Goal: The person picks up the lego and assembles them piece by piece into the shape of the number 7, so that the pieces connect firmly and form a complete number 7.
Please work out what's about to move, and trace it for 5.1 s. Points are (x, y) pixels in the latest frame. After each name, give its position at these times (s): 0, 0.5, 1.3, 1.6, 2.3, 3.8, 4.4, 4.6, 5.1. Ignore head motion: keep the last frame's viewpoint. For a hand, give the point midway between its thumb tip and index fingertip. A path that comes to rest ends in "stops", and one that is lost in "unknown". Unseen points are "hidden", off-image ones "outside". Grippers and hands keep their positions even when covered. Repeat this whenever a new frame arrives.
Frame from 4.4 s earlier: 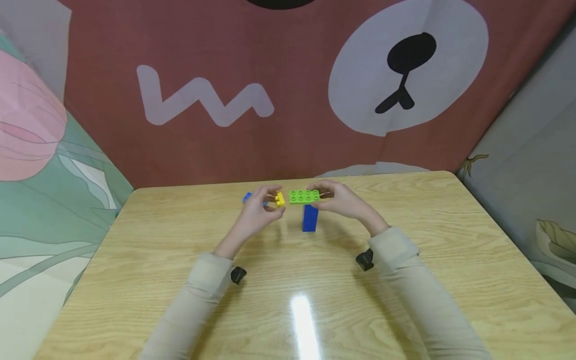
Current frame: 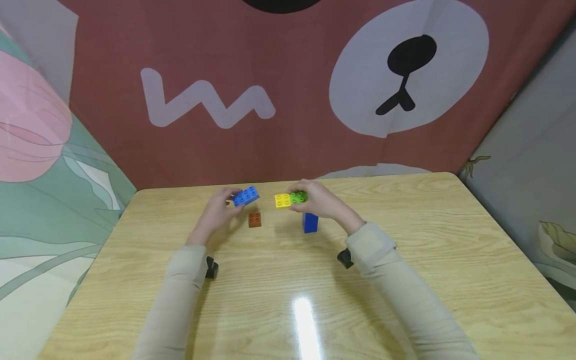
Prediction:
light blue 2x4 lego brick: (246, 196) (258, 183) (283, 196) (283, 196) (285, 196) (290, 196) (285, 194) (284, 194) (287, 199)
left hand: (245, 198) (259, 187) (283, 198) stops

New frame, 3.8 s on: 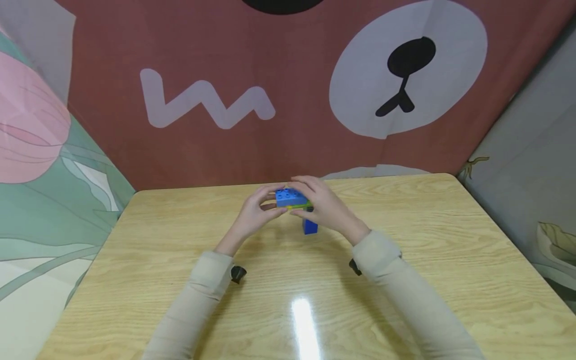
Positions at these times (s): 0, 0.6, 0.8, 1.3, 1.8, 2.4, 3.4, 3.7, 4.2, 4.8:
left hand: (288, 198) (288, 198) (287, 199) (288, 201) (290, 202) (290, 201) (282, 196) (268, 200) (257, 217) (257, 212)
right hand: (291, 200) (294, 197) (294, 197) (296, 199) (297, 200) (297, 199) (318, 199) stops

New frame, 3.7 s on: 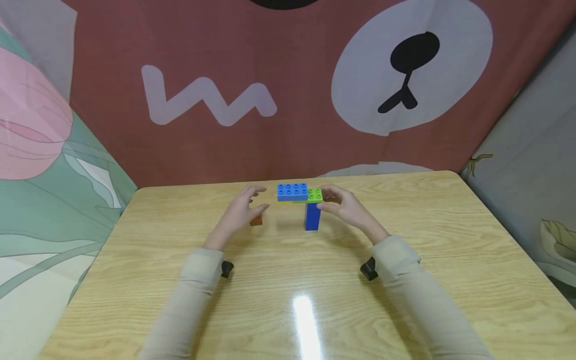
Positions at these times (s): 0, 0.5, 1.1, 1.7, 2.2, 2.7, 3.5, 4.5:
brown 2x2 lego brick: (256, 220) (256, 220) (256, 209) (256, 170) (286, 175) (300, 179) (302, 180) (304, 188)
left hand: (270, 197) (259, 214) (259, 210) (261, 172) (289, 175) (303, 181) (303, 183) (298, 191)
right hand: (319, 197) (320, 197) (318, 198) (314, 197) (311, 197) (311, 196) (309, 176) (310, 187)

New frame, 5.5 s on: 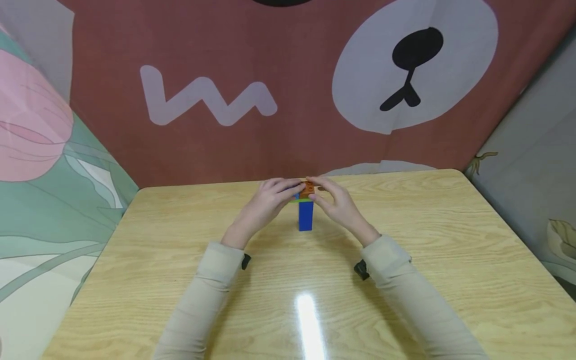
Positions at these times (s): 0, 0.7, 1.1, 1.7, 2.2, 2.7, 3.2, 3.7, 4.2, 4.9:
dark blue lego column with green plate: (306, 213) (306, 215) (306, 215) (306, 215) (306, 215) (306, 214) (306, 213) (307, 213) (310, 218) (313, 229)
light blue 2x4 lego brick: (295, 196) (297, 199) (291, 195) (283, 187) (284, 190) (285, 192) (285, 193) (286, 192) (287, 191) (289, 201)
left hand: (301, 194) (304, 198) (304, 198) (304, 198) (305, 199) (282, 190) (274, 195) (275, 194) (277, 192) (280, 202)
right hand: (310, 187) (309, 195) (309, 196) (309, 196) (310, 191) (310, 192) (311, 191) (316, 193) (317, 192) (319, 202)

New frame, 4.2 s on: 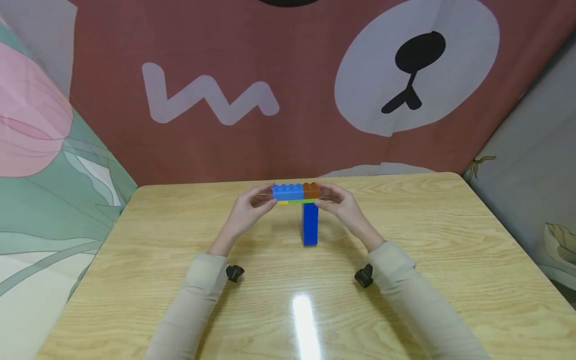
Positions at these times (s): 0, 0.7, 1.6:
small yellow lego plate: (283, 203) (284, 209) (287, 221)
dark blue lego column with green plate: (311, 219) (313, 230) (314, 238)
light blue 2x4 lego brick: (288, 191) (289, 201) (292, 212)
brown 2x2 lego brick: (311, 190) (310, 200) (311, 210)
left hand: (278, 193) (281, 202) (283, 214)
right hand: (318, 192) (320, 203) (321, 215)

